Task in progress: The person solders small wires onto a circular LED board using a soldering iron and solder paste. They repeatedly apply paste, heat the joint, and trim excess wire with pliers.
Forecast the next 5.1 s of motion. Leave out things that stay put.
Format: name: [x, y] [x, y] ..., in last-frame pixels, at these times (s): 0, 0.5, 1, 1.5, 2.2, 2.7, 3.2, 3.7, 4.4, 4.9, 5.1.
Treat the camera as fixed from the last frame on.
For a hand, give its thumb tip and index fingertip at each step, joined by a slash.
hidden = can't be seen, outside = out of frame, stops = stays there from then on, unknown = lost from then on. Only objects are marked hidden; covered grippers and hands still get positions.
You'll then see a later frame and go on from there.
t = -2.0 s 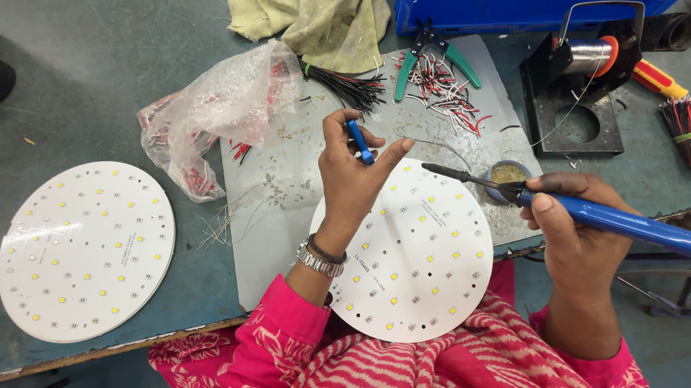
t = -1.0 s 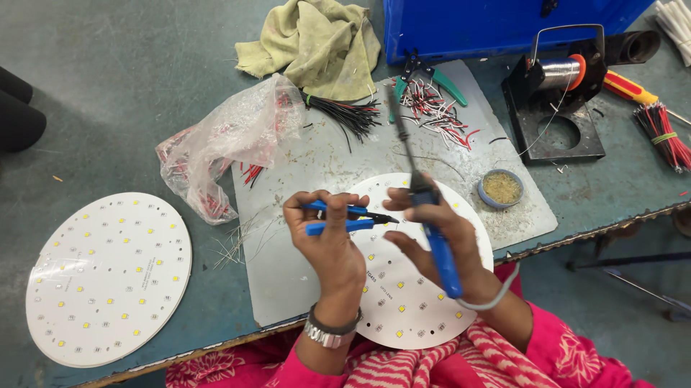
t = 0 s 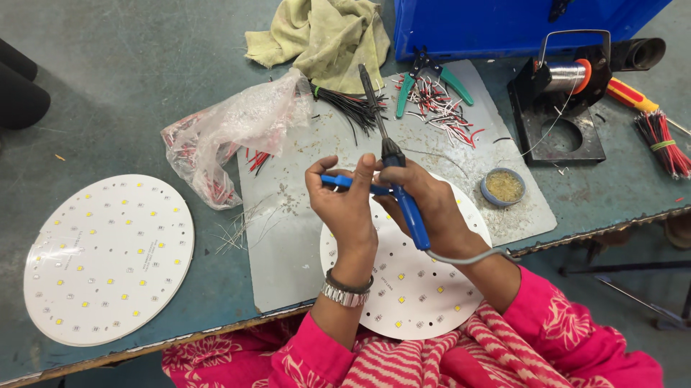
blue soldering iron: [396, 167] [422, 137] [427, 139] [486, 171] [482, 215] [494, 200] [416, 211] [420, 212] [433, 211] stops
blue-handled cutting pliers: [356, 184] [381, 181] [369, 195] [338, 196] [339, 195] [352, 158] [371, 168] [373, 182] [405, 187] [410, 190] [411, 190]
left hand: [368, 158]/[337, 158] [337, 156]/[351, 136] [340, 178]/[338, 129] [327, 168]/[318, 145] [335, 156]/[327, 150] [376, 139]/[356, 132] [393, 149]/[378, 137] [388, 152]/[378, 137] [412, 152]/[395, 134] stops
right hand: [379, 198]/[384, 173] [390, 190]/[408, 137] [392, 194]/[418, 135] [451, 212]/[478, 173] [466, 227]/[472, 201] [483, 212]/[483, 193] [396, 240]/[412, 213] [400, 239]/[416, 215] [412, 237]/[431, 214] stops

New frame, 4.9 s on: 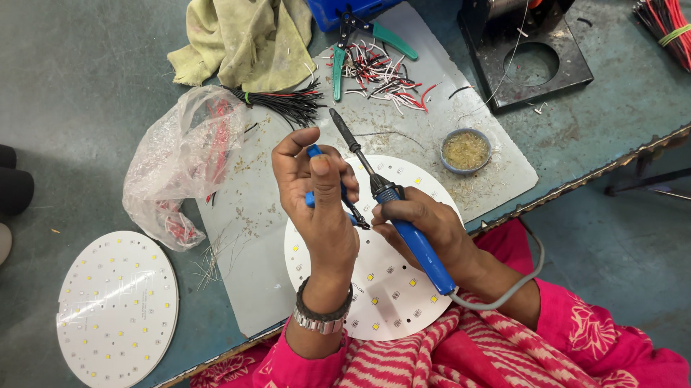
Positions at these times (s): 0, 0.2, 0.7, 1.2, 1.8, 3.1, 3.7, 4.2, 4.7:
blue soldering iron: [391, 200] [389, 200] [392, 201] [397, 200] [496, 121] [454, 171] [427, 178] [436, 172] [445, 184]
blue-handled cutting pliers: [341, 196] [342, 195] [345, 193] [343, 187] [355, 153] [382, 161] [374, 165] [354, 166] [343, 152]
small round tin of solder paste: [464, 151] [464, 151] [464, 151] [464, 151] [457, 153] [419, 212] [400, 211] [401, 207] [400, 220]
left hand: [323, 160]/[315, 135] [321, 160]/[316, 135] [327, 158]/[318, 134] [336, 152]/[327, 131] [361, 115]/[348, 105] [430, 137]/[385, 116] [397, 136]/[365, 119] [369, 137]/[345, 122] [355, 84]/[350, 97]
right hand: [378, 230]/[386, 209] [377, 229]/[386, 209] [378, 229]/[387, 209] [386, 228]/[397, 206] [443, 187]/[478, 133] [406, 240]/[431, 206] [391, 235]/[414, 207] [394, 232]/[419, 203] [403, 244]/[425, 226]

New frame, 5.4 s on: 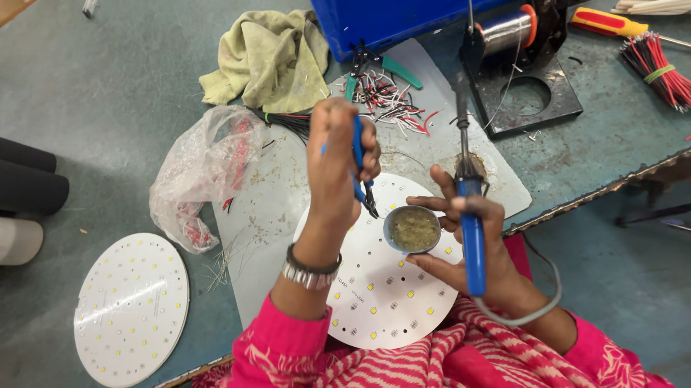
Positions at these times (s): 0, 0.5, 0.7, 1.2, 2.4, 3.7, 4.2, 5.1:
blue soldering iron: [468, 185] [463, 187] [463, 190] [460, 216] [436, 242] [445, 211] [414, 215] [433, 214]
blue-handled cutting pliers: [358, 170] [350, 208] [351, 204] [356, 195] [392, 209] [297, 320] [291, 366] [280, 304]
small round tin of solder paste: [412, 230] [410, 239] [408, 242] [408, 254] [399, 257] [392, 261] [381, 275] [389, 269]
left hand: [340, 113]/[352, 116] [325, 219]/[339, 165] [332, 196]/[346, 157] [354, 132]/[365, 138] [422, 136]/[410, 168] outside/[295, 296] outside/[277, 371] [249, 300]/[262, 272]
right hand: [411, 264]/[451, 209] [416, 272]/[453, 197] [413, 275]/[451, 205] [420, 287]/[434, 257] [431, 293]/[397, 245] [403, 295]/[441, 215] [402, 295]/[416, 204] [406, 301]/[426, 221]

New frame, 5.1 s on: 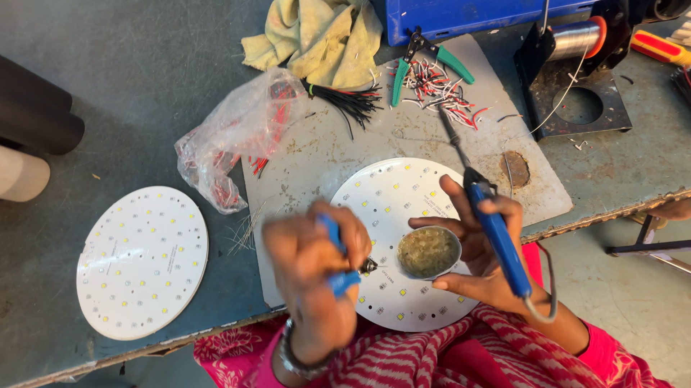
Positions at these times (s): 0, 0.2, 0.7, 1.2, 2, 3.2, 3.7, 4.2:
blue soldering iron: [483, 203] [480, 222] [464, 253] [464, 260] [474, 204] [472, 208] [467, 232] [558, 199]
blue-handled cutting pliers: [342, 262] [352, 222] [386, 216] [388, 212] [364, 193] [354, 213] [367, 208] [331, 189]
small round tin of solder paste: [429, 251] [421, 265] [412, 279] [413, 281] [421, 248] [417, 252] [413, 270] [488, 194]
left hand: [319, 251]/[321, 230] [320, 152]/[343, 161] [403, 130]/[404, 165] [414, 124]/[409, 159] [339, 142]/[361, 142] [330, 174]/[349, 170] [365, 131]/[375, 152] [310, 142]/[321, 138]
right hand: [439, 286]/[476, 208] [434, 298]/[468, 259] [430, 302]/[433, 281] [445, 308]/[435, 277] [432, 280]/[467, 204] [427, 287]/[462, 226] [427, 302]/[454, 271] [480, 229]/[542, 184]

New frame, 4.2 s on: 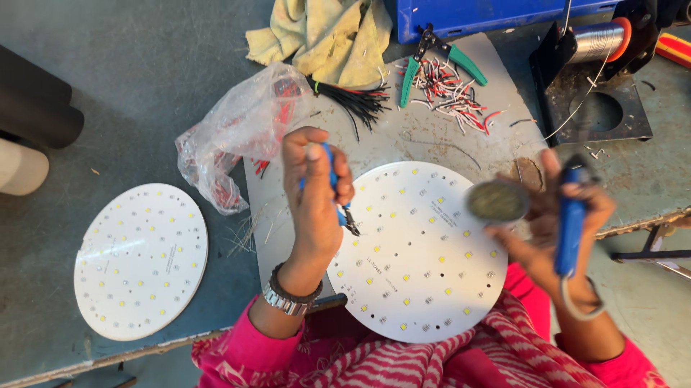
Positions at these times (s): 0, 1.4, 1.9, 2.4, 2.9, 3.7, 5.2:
blue soldering iron: [572, 210] [512, 277] [549, 249] [551, 235] [535, 215] [443, 181] [435, 182]
blue-handled cutting pliers: [336, 194] [330, 160] [342, 157] [344, 157] [350, 154] [348, 149] [353, 130]
small round tin of solder paste: [498, 203] [529, 175] stops
round white LED board: [416, 252] [389, 251] stops
left hand: [315, 145]/[326, 141] [338, 136]/[340, 131] [355, 138]/[353, 130] [355, 136]/[355, 131] [363, 133]/[361, 130] [360, 125]/[360, 128] [368, 103]/[365, 120]
right hand: [488, 237]/[556, 194] [462, 301]/[497, 295] [525, 261]/[542, 258] [533, 249]/[548, 209] [509, 210]/[510, 197] [411, 189]/[412, 181] [413, 189]/[413, 182]

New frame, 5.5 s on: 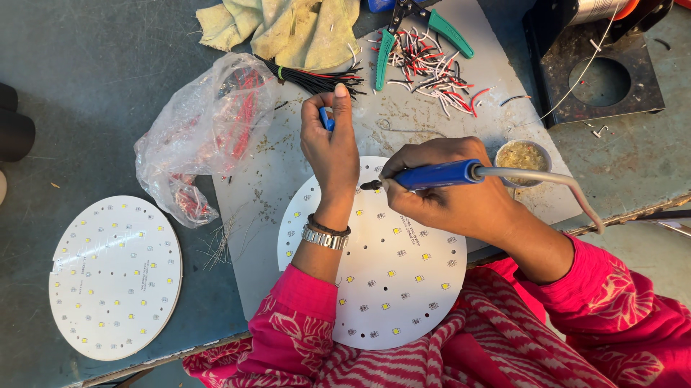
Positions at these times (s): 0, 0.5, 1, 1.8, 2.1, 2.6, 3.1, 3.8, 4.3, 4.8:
blue soldering iron: [421, 178] [487, 175] [639, 176] outside [656, 282] [573, 242] [557, 232] [555, 231] [525, 218] [444, 188]
blue-handled cutting pliers: [327, 120] [326, 118] [289, 161] [239, 319] [277, 273] [314, 197] [323, 217] [322, 214] [324, 210] [327, 203]
left hand: [341, 89]/[340, 106] [344, 89]/[341, 101] [295, 135]/[277, 103] [236, 300]/[241, 276] [249, 258]/[251, 244] [305, 173]/[306, 168] [322, 205]/[318, 197] [319, 202]/[316, 195] [321, 195]/[318, 188] [330, 187]/[329, 180]
right hand: [395, 187]/[394, 177] [452, 179]/[448, 168] [659, 178]/[652, 175] outside [658, 304]/[655, 263] [572, 264]/[571, 233] [563, 253]/[562, 231] [559, 248]/[561, 226] [513, 221]/[512, 203] [410, 198]/[414, 183]

